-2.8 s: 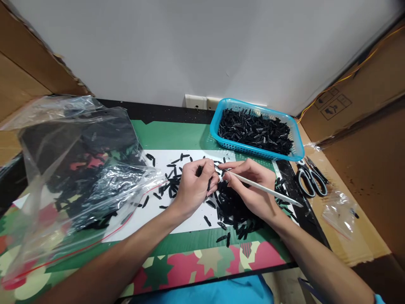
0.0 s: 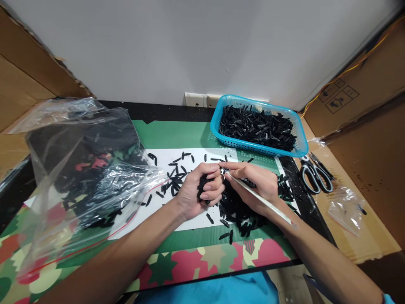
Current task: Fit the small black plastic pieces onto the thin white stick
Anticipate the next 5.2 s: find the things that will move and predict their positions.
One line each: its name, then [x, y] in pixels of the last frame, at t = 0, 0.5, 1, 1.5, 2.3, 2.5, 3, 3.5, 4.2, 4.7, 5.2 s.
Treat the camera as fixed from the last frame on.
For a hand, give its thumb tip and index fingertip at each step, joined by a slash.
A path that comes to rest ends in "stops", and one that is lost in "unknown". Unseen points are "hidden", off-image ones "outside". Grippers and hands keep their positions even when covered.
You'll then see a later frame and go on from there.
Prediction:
thin white stick: [260, 198] [265, 197] [266, 197] [263, 201] [269, 194] [269, 195] [264, 200] [245, 216] [248, 191] [238, 193] [237, 193]
left hand: [219, 166]/[209, 179] [220, 172]/[208, 182] [223, 173]/[211, 182] [224, 171]/[222, 178] [217, 171]/[207, 183] [218, 172]/[206, 184] [220, 169]/[208, 183] [219, 167]/[209, 177] [222, 180]/[206, 184] [224, 179]/[207, 185] [223, 175]/[209, 184]
right hand: [230, 178]/[232, 186] [230, 181]/[231, 183] [229, 181]/[232, 184] [232, 178]/[233, 185] [229, 182]/[235, 184] [229, 183]/[234, 184] [229, 181]/[232, 188] [227, 180]/[231, 194] [235, 166]/[232, 172] [235, 169]/[230, 169] [230, 177]/[227, 175]

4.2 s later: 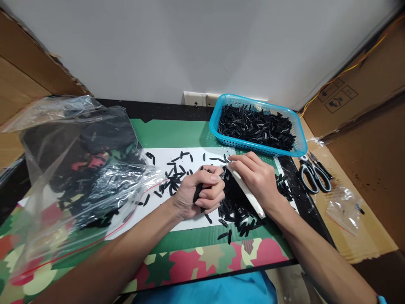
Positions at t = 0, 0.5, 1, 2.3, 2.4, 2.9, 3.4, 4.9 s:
thin white stick: [247, 191] [237, 193] stops
handful of small black plastic pieces: [199, 192] [199, 192] [200, 190] [208, 216] [206, 216] [208, 189] [211, 189] [206, 188]
left hand: [220, 180]/[204, 184] [222, 179]/[205, 185] [221, 175]/[207, 184] [237, 196]/[216, 214] [236, 195]/[217, 214] [222, 164]/[218, 185] [225, 164]/[217, 184] [223, 162]/[212, 183]
right hand: [233, 166]/[230, 171] [234, 168]/[228, 169] [228, 177]/[225, 175] [188, 169]/[188, 170] [188, 167]/[188, 169] [235, 161]/[233, 161] [234, 162]/[229, 162] [231, 171]/[226, 173]

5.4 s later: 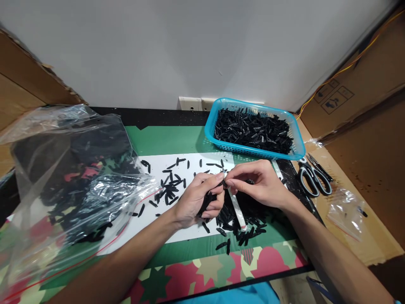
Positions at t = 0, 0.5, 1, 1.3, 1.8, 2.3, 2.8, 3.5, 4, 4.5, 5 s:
left hand: [223, 173]/[212, 194] [228, 173]/[215, 195] [224, 171]/[212, 193] [222, 170]/[212, 191] [219, 170]/[211, 190] [219, 172]/[210, 190] [218, 169]/[210, 190] [220, 170]/[212, 192] [216, 167]/[212, 191] [218, 173]/[210, 190] [217, 174]/[209, 190]
right hand: [227, 184]/[225, 187] [229, 186]/[227, 193] [233, 176]/[230, 184] [226, 183]/[224, 183] [226, 178]/[224, 180] [225, 177]/[222, 179] [225, 175]/[225, 183] [237, 171]/[250, 187] [224, 179]/[223, 179] [225, 174]/[225, 178] [226, 176]/[224, 177]

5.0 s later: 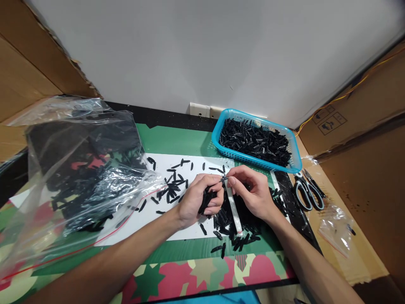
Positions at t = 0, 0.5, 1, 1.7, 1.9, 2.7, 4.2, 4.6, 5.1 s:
right hand: [230, 180]/[227, 181] [233, 179]/[231, 184] [247, 168]/[246, 172] [243, 178]/[241, 183] [242, 179]/[241, 184] [233, 187]/[231, 185] [234, 180]/[232, 181] [228, 185]/[226, 184] [254, 153]/[249, 144]

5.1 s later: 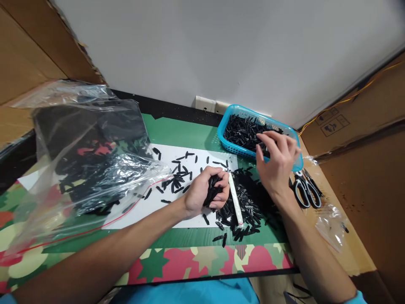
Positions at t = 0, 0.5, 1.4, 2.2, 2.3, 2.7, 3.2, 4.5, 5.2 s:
left hand: [224, 168]/[218, 187] [225, 169]/[219, 183] [227, 169]/[218, 185] [224, 168]/[218, 183] [224, 167]/[217, 183] [222, 165]/[217, 178] [226, 165]/[220, 178] [227, 172]/[216, 184] [225, 170]/[216, 185]
right hand: [258, 149]/[255, 140] [231, 181]/[226, 183] [235, 172]/[233, 174] [247, 166]/[245, 168] [256, 159]/[254, 159] [232, 176]/[225, 172] [221, 191]/[222, 192] [234, 177]/[234, 176] [233, 178]/[231, 176]

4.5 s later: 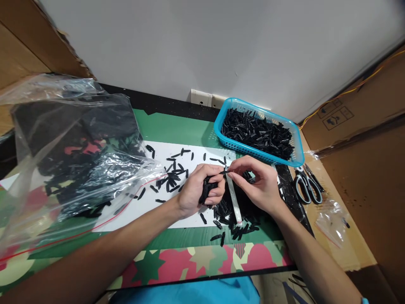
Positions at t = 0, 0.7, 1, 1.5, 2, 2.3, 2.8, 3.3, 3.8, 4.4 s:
thin white stick: [234, 198] [234, 198] [234, 198] [234, 198] [234, 198] [226, 199] [268, 176] [260, 194] [263, 194] [265, 190]
right hand: [230, 174]/[230, 173] [229, 175]/[228, 173] [229, 174]/[226, 173] [227, 174]/[223, 173] [234, 177]/[221, 182] [236, 176]/[222, 182] [239, 165]/[239, 165] [233, 175]/[233, 174] stops

